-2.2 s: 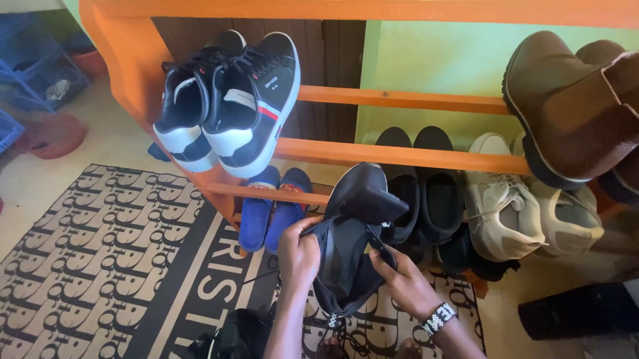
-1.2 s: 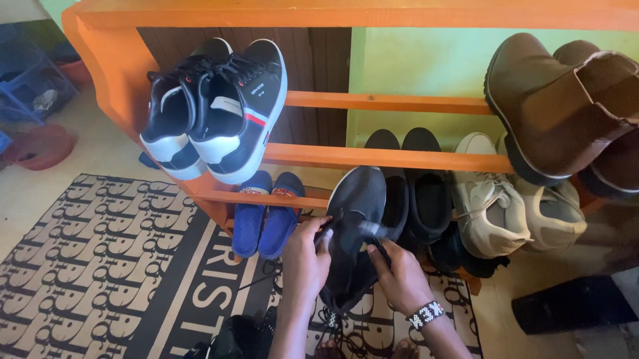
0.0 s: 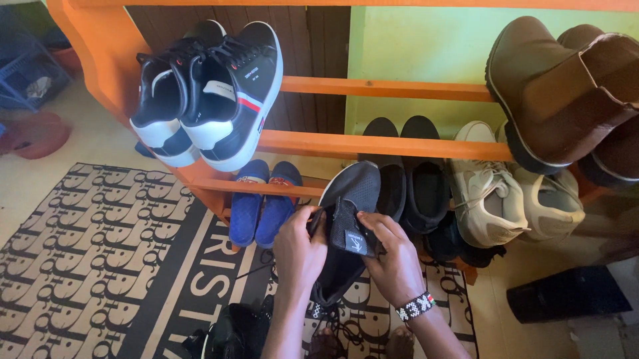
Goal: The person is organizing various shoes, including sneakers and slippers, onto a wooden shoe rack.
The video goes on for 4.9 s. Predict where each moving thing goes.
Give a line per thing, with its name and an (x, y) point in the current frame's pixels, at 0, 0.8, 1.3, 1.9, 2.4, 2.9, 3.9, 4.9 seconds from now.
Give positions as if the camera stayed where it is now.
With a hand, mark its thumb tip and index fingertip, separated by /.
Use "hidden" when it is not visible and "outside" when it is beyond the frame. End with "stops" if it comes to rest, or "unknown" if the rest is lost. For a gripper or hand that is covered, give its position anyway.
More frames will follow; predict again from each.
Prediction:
black knit sneaker with white sole: (345, 231) (343, 232) (341, 231) (329, 238) (323, 234) (306, 256) (309, 232) (304, 235)
left hand: (322, 216)/(319, 211) (321, 218)/(318, 212) (321, 217)/(318, 211) (311, 219)/(308, 212) (306, 219)/(306, 208) (312, 242)/(320, 233) (309, 231)/(294, 209) (315, 231)/(275, 218)
right hand: (362, 250)/(361, 216) (369, 243)/(355, 223) (369, 250)/(352, 216) (349, 250)/(328, 212) (341, 239)/(337, 211) (326, 261)/(332, 225) (328, 241)/(337, 230) (316, 270)/(327, 225)

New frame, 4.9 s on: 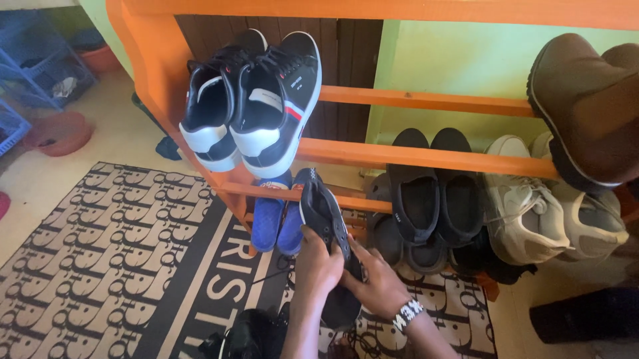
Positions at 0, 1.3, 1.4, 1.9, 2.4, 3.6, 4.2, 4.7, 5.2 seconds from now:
black knit sneaker with white sole: (329, 242) (347, 205) (349, 195) (355, 194) (357, 193) (357, 182) stops
black shoelace: (280, 270) (280, 270) (280, 270) (280, 270) (280, 270) (280, 270) (280, 270) (280, 270) (299, 257)
left hand: (340, 238)/(299, 223) (343, 204)/(334, 192) (351, 203)/(337, 190) (346, 224)/(334, 190) (351, 223)/(336, 190) (319, 232)/(325, 226) (320, 285)/(315, 280) (326, 287)/(317, 279) (321, 284)/(317, 273)
right hand: (341, 278)/(351, 233) (352, 231)/(369, 204) (354, 222)/(366, 198) (360, 234)/(372, 205) (356, 230)/(365, 201) (339, 246)/(338, 237) (336, 272)/(336, 253) (346, 267)/(343, 245) (340, 271)/(337, 245)

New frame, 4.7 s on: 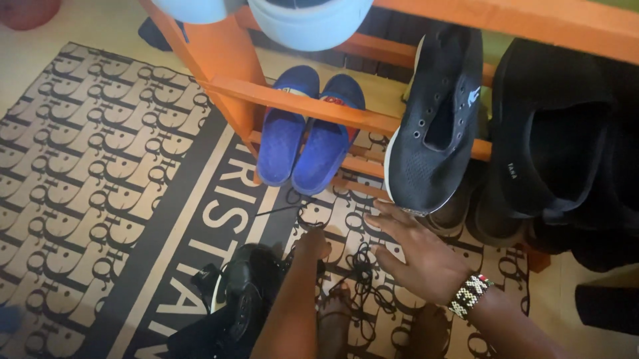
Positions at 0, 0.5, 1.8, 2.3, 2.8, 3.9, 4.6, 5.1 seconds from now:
black shoelace: (300, 205) (297, 206) (314, 231) hidden hidden hidden hidden hidden
left hand: (330, 248)/(319, 235) (323, 241)/(319, 228) (328, 218)/(332, 214) (390, 213)/(391, 215) (419, 150)/(418, 147) (513, 173)/(497, 164) (325, 155)/(324, 158) (406, 197)/(429, 198)
right hand: (375, 252)/(369, 214) (366, 256)/(363, 216) (367, 252)/(366, 223) (393, 238)/(385, 227) (572, 198)/(542, 220) (441, 199)/(435, 182) (552, 186)/(522, 191) (471, 182)/(412, 208)

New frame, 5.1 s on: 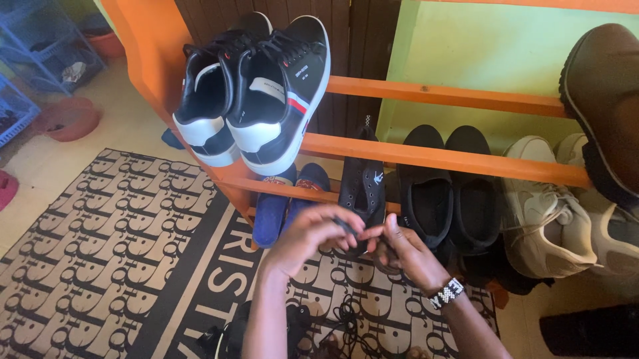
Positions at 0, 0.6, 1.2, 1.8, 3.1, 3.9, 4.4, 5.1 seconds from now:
black shoelace: (355, 233) (361, 248) (339, 259) (329, 250) (375, 242) (359, 227) (357, 247) (372, 211)
left hand: (345, 229)/(358, 229) (355, 230)/(357, 262) (351, 222)/(349, 223) (323, 202)/(327, 203) (320, 208)/(317, 225) (355, 212)/(363, 226) (340, 201)/(338, 215) (369, 211)/(367, 207)
right hand: (393, 218)/(364, 240) (372, 245)/(368, 249) (340, 296)/(343, 299) (361, 267)/(338, 251) (417, 200)/(401, 193) (383, 217)/(372, 213) (379, 221)/(382, 213) (381, 218)/(384, 218)

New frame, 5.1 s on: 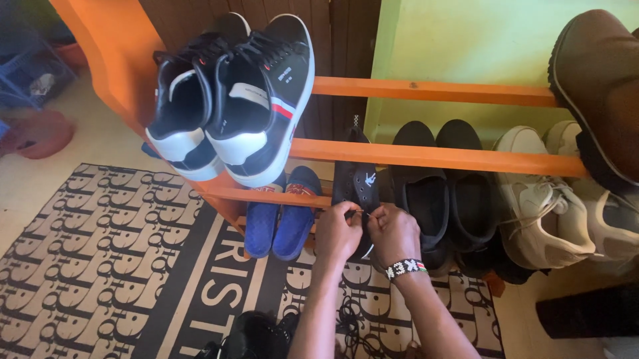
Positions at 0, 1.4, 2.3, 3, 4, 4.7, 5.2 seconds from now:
right hand: (371, 220)/(374, 220) (370, 214)/(372, 213) (369, 214)/(365, 212) (363, 214)/(363, 213) (362, 210)/(357, 217) (362, 213)/(356, 217) (364, 216)/(357, 218)

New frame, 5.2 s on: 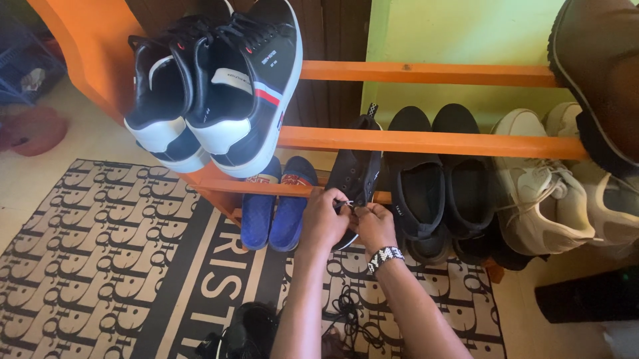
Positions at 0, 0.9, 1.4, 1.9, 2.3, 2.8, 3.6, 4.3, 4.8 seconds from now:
black knit sneaker with white sole: (353, 183) (351, 178) (352, 181) (347, 190) stops
black shoelace: (348, 204) (339, 196) (349, 194) (338, 192) (321, 189) (335, 205) (332, 208) (334, 204) (322, 203)
left hand: (346, 208)/(343, 200) (340, 178)/(341, 180) (346, 187)/(345, 186) (332, 180)/(330, 181) (288, 163)/(294, 171) (335, 207)/(327, 194) (310, 202)/(317, 206) (310, 193)/(319, 186) (299, 191)/(294, 190)
right hand: (360, 206)/(354, 209) (356, 206)/(353, 204) (340, 217)/(363, 198) (345, 218)/(365, 200) (348, 221)/(366, 203) stops

